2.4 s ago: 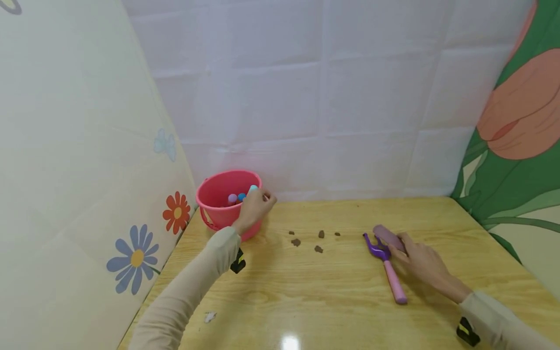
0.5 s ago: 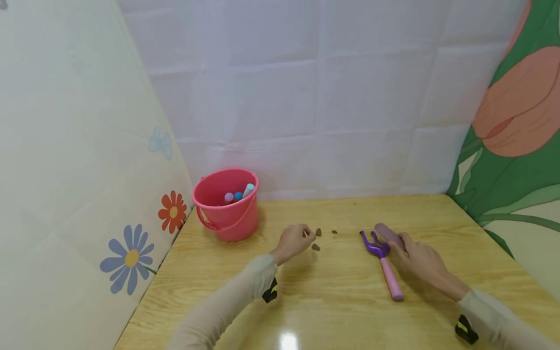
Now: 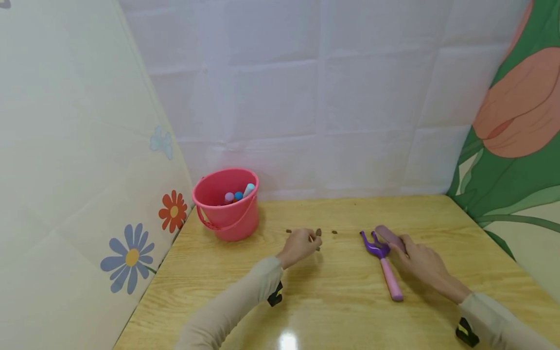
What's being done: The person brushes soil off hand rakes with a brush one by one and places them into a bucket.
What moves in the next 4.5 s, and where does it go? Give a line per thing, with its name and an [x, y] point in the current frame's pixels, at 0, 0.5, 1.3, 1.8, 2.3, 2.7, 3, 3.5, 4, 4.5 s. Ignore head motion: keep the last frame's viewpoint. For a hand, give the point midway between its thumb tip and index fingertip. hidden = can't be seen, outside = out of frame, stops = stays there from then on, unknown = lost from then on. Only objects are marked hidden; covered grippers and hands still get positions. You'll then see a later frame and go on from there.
mauve cleaning brush: [391, 239] [392, 240] [398, 240] [402, 239] [403, 239] [406, 240] [405, 240] [405, 240] [403, 242] [400, 240]
left hand: [323, 245] [328, 251] [339, 259] [353, 269] [367, 275] [374, 276] [380, 276] [388, 279] [394, 284] [395, 283]
right hand: [401, 244] [402, 245] [409, 245] [414, 245] [415, 245] [417, 245] [416, 246] [415, 246] [414, 248] [411, 245]

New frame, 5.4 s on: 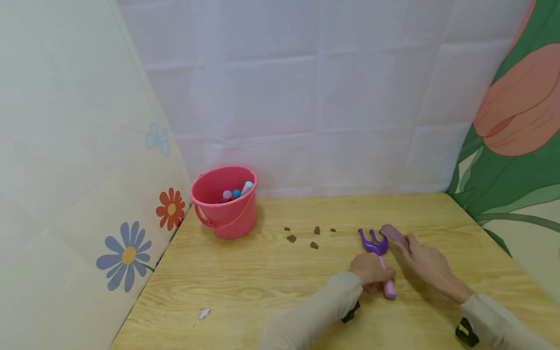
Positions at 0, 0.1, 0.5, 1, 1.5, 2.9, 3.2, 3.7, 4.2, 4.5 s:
purple hand rake with pink handle: [382, 261] [381, 261] [378, 259] [375, 258] [372, 258] [342, 250] [341, 249] [336, 249] stops
mauve cleaning brush: [396, 238] [396, 238] [395, 237] [393, 236] [391, 234] [370, 234] [365, 232] [356, 234] [348, 238] [350, 238]
left hand: [391, 281] [392, 281] [390, 278] [385, 275] [383, 273] [351, 265] [349, 264] [344, 265] stops
right hand: [408, 243] [408, 243] [405, 241] [403, 242] [402, 240] [379, 238] [374, 237] [363, 239] [355, 243] [357, 243]

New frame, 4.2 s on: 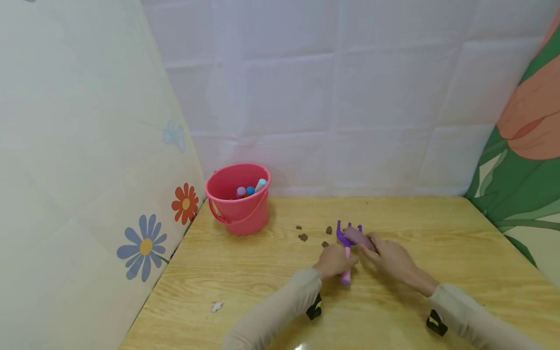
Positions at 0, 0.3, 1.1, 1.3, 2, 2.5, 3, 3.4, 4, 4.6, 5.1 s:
purple hand rake with pink handle: [347, 251] [348, 251] [346, 250] [346, 251] [342, 247] [335, 241] [330, 238] [325, 236] [315, 228] [301, 215] [288, 201]
left hand: [355, 267] [355, 267] [353, 266] [353, 266] [350, 261] [344, 253] [338, 249] [332, 249] [319, 240] [306, 228] [292, 213]
right hand: [368, 244] [370, 244] [374, 243] [373, 243] [377, 243] stops

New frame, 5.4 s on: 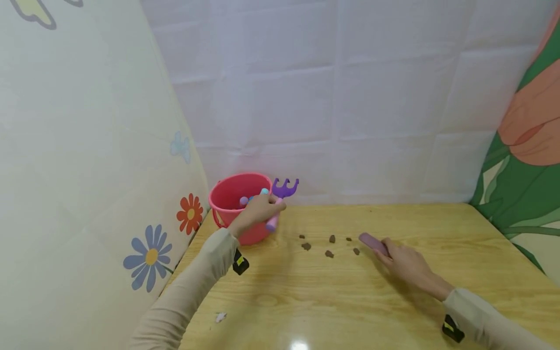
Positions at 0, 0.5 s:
purple hand rake with pink handle: [278, 202] [257, 191]
left hand: [281, 211] [261, 201]

